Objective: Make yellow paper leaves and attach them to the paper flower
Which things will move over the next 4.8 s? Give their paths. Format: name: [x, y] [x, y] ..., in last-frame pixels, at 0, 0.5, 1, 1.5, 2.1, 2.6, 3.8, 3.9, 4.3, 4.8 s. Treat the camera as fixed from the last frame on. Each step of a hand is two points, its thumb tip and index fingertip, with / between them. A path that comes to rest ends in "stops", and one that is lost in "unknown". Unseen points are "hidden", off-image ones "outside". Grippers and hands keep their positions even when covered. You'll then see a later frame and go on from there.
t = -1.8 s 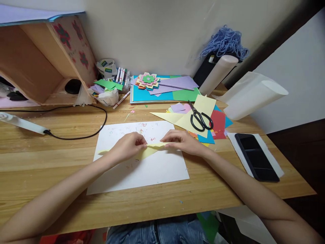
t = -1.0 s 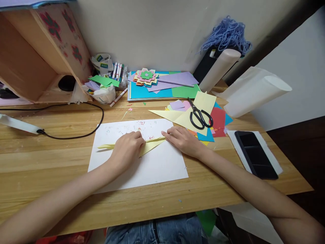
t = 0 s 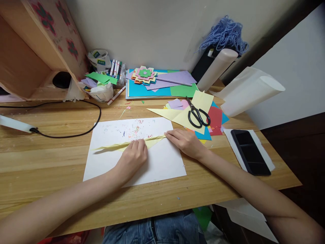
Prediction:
right hand: [172, 137]/[165, 135] [170, 135]/[166, 134] [170, 132]/[166, 131] [170, 135]/[166, 136] [172, 134]/[169, 135] [174, 130]/[172, 131] [171, 134]/[166, 135] [170, 135]/[166, 135] [169, 132]/[167, 136] [168, 135]/[164, 136]

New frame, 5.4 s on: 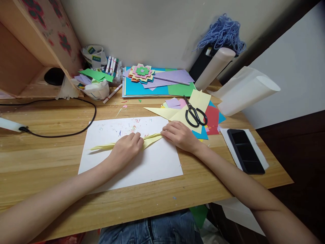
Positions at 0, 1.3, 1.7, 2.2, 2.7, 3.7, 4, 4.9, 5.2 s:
pleated yellow paper leaf: [145, 141] [143, 141] [143, 141] [143, 140] [144, 140] [144, 141] [144, 142] [136, 144] [135, 148]
left hand: [137, 140]/[136, 146] [135, 144]/[137, 146] [135, 144]/[136, 146] [135, 145]/[136, 148] [133, 145]/[136, 149] [136, 145]/[138, 145] [138, 146]/[141, 141] [131, 153]/[131, 142] [127, 146]/[129, 147]
right hand: [165, 134]/[161, 136] [170, 134]/[167, 133] [171, 132]/[171, 129] [171, 131]/[172, 127] [171, 130]/[174, 126] [167, 133]/[160, 128] [158, 147]/[148, 137] [159, 139]/[152, 133] [139, 145]/[139, 144]

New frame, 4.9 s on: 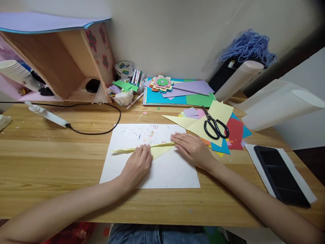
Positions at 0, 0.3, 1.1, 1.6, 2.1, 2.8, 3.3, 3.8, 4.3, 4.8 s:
pleated yellow paper leaf: [153, 148] [153, 152] [154, 142] [152, 142] [154, 141] [154, 142] [156, 142] [160, 143] [157, 139] [158, 149]
left hand: [149, 156]/[150, 146] [145, 149]/[147, 150] [146, 149]/[149, 149] [146, 145]/[142, 147] [141, 146]/[134, 147] [131, 148]/[124, 146] [127, 147]/[126, 144] [147, 147]/[158, 141] [154, 144]/[154, 139] [152, 146]/[154, 148]
right hand: [177, 146]/[170, 139] [157, 149]/[156, 148] [160, 146]/[160, 149] [161, 143]/[162, 145] [169, 143]/[170, 142] [178, 142]/[181, 141] [186, 140]/[188, 141] [181, 136]/[182, 137] [165, 142]/[162, 144] [165, 145]/[161, 146]

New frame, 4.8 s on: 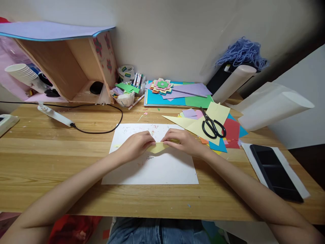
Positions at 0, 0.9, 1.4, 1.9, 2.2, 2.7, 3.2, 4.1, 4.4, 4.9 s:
left hand: [153, 143]/[154, 146] [148, 151]/[151, 149] [140, 146]/[141, 150] [144, 140]/[145, 142] [143, 145]/[145, 149] [146, 142]/[146, 144] [147, 143]/[145, 142] [151, 142]/[150, 144] [152, 143]/[151, 146] [148, 147]/[149, 150]
right hand: [165, 143]/[161, 144] [166, 147]/[162, 147] [167, 143]/[168, 144] [170, 140]/[168, 142] [171, 142]/[170, 145] [167, 140]/[167, 142] [166, 139]/[166, 140] [164, 140]/[165, 143] [165, 142]/[164, 144] [165, 143]/[165, 147]

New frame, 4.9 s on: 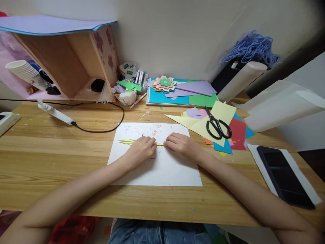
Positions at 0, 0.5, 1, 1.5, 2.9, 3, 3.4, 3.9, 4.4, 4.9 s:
pleated yellow paper leaf: [159, 144] [159, 145] [159, 147] [159, 149] [155, 127] [154, 122] [157, 126] [160, 129] [155, 119] [156, 126]
left hand: [151, 147]/[151, 150] [149, 144]/[152, 147] [149, 145]/[153, 148] [155, 148]/[155, 151] [155, 130]/[153, 133] [154, 126]/[152, 129] [151, 130]/[151, 135] [154, 133]/[153, 138] [152, 123]/[151, 126] [160, 126]/[158, 127]
right hand: [168, 144]/[168, 148] [165, 145]/[166, 146] [166, 145]/[165, 148] [165, 147]/[163, 150] [169, 118]/[165, 114] [183, 103]/[188, 93] [174, 106]/[167, 108] [180, 101]/[177, 106] [170, 112]/[167, 104] [156, 127]/[155, 124]

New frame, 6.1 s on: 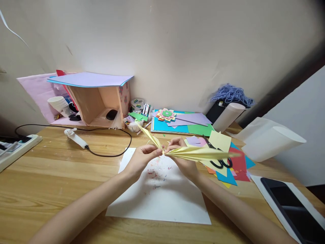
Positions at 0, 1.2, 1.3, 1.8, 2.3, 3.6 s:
pleated yellow paper leaf: [165, 152] [165, 157] [165, 158] [159, 148] [153, 145] [160, 143]
left hand: [163, 150]/[165, 150] [166, 161]/[164, 161] [165, 164]/[164, 161] [166, 165]/[164, 163] [163, 154]/[159, 145] [168, 153]/[168, 152]
right hand: [167, 153]/[165, 153] [167, 159]/[166, 161] [166, 160]/[166, 163] [165, 160]/[162, 159] [165, 154]/[164, 151] [167, 155]/[172, 159]

